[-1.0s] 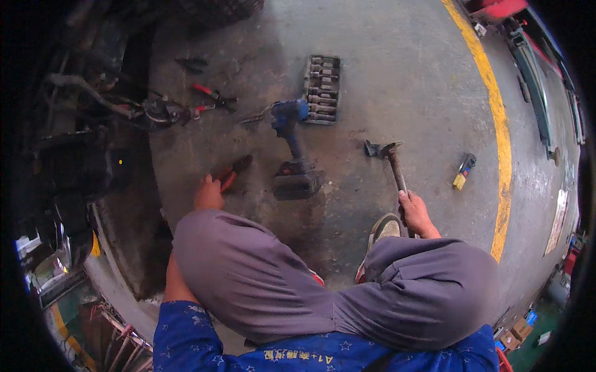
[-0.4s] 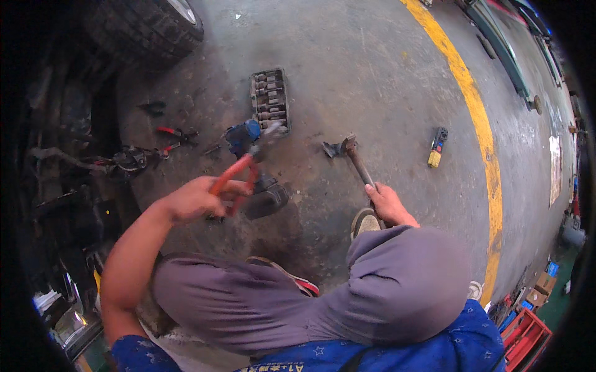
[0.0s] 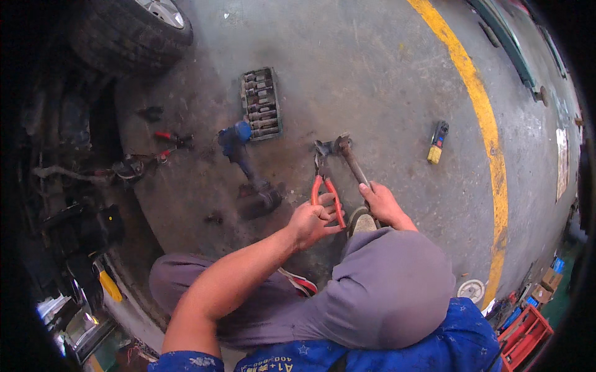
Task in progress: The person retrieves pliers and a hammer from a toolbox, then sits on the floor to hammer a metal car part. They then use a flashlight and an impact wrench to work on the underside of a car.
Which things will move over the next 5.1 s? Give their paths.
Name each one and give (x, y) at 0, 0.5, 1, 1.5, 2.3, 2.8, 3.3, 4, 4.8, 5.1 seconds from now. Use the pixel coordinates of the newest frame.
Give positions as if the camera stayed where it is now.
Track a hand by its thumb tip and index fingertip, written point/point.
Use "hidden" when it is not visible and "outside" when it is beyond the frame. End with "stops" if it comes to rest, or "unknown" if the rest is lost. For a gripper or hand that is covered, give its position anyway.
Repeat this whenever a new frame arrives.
orange-handled pliers: (322, 179) (324, 167) (318, 165) (329, 167) (347, 168) (349, 171) (325, 164) (288, 170) (289, 160) (289, 156)
hammer: (354, 165) (355, 164) (356, 157) (376, 141) (380, 169) (404, 167) (394, 140) (363, 137) stops
dark metal bracket: (326, 147) (326, 147) (332, 148) (346, 151) (362, 152) (365, 153) (341, 143) (277, 75) (144, 176) (128, 197)
car pump assembly with hoses: (131, 168) (131, 168) (131, 168) (131, 168) (131, 168) (131, 168) (131, 168) (131, 168) (131, 168) (122, 179)
left hand: (328, 219)/(336, 197) (329, 200)/(338, 182) (335, 183)/(334, 187) (347, 190)/(347, 193) (361, 193)/(360, 198) (363, 198)/(356, 205) (343, 189)/(333, 197) (312, 162)/(317, 176) (112, 193)/(123, 189) (108, 202)/(115, 198)
right hand: (363, 186)/(368, 197) (364, 186)/(368, 198) (371, 183)/(375, 191) (389, 165)/(394, 177) (394, 177)/(397, 184) (393, 189)/(399, 192) (393, 149)/(400, 156) (252, 75)/(267, 84) (125, 162)/(132, 166) (113, 190)/(115, 189)

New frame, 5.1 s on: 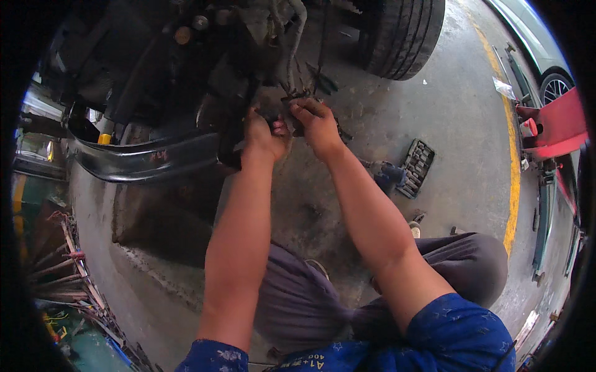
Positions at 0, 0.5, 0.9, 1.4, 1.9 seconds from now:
dark metal bracket: (271, 122) (270, 86) (253, 84) stops
left hand: (257, 105)/(271, 110) (257, 79)/(274, 85) (242, 82)/(259, 86) (236, 91)/(247, 85) (247, 88)/(251, 84)
right hand: (295, 107)/(292, 107) (320, 121)/(316, 122) (311, 125)/(306, 124) (310, 124)/(306, 126) (318, 115)/(330, 108)

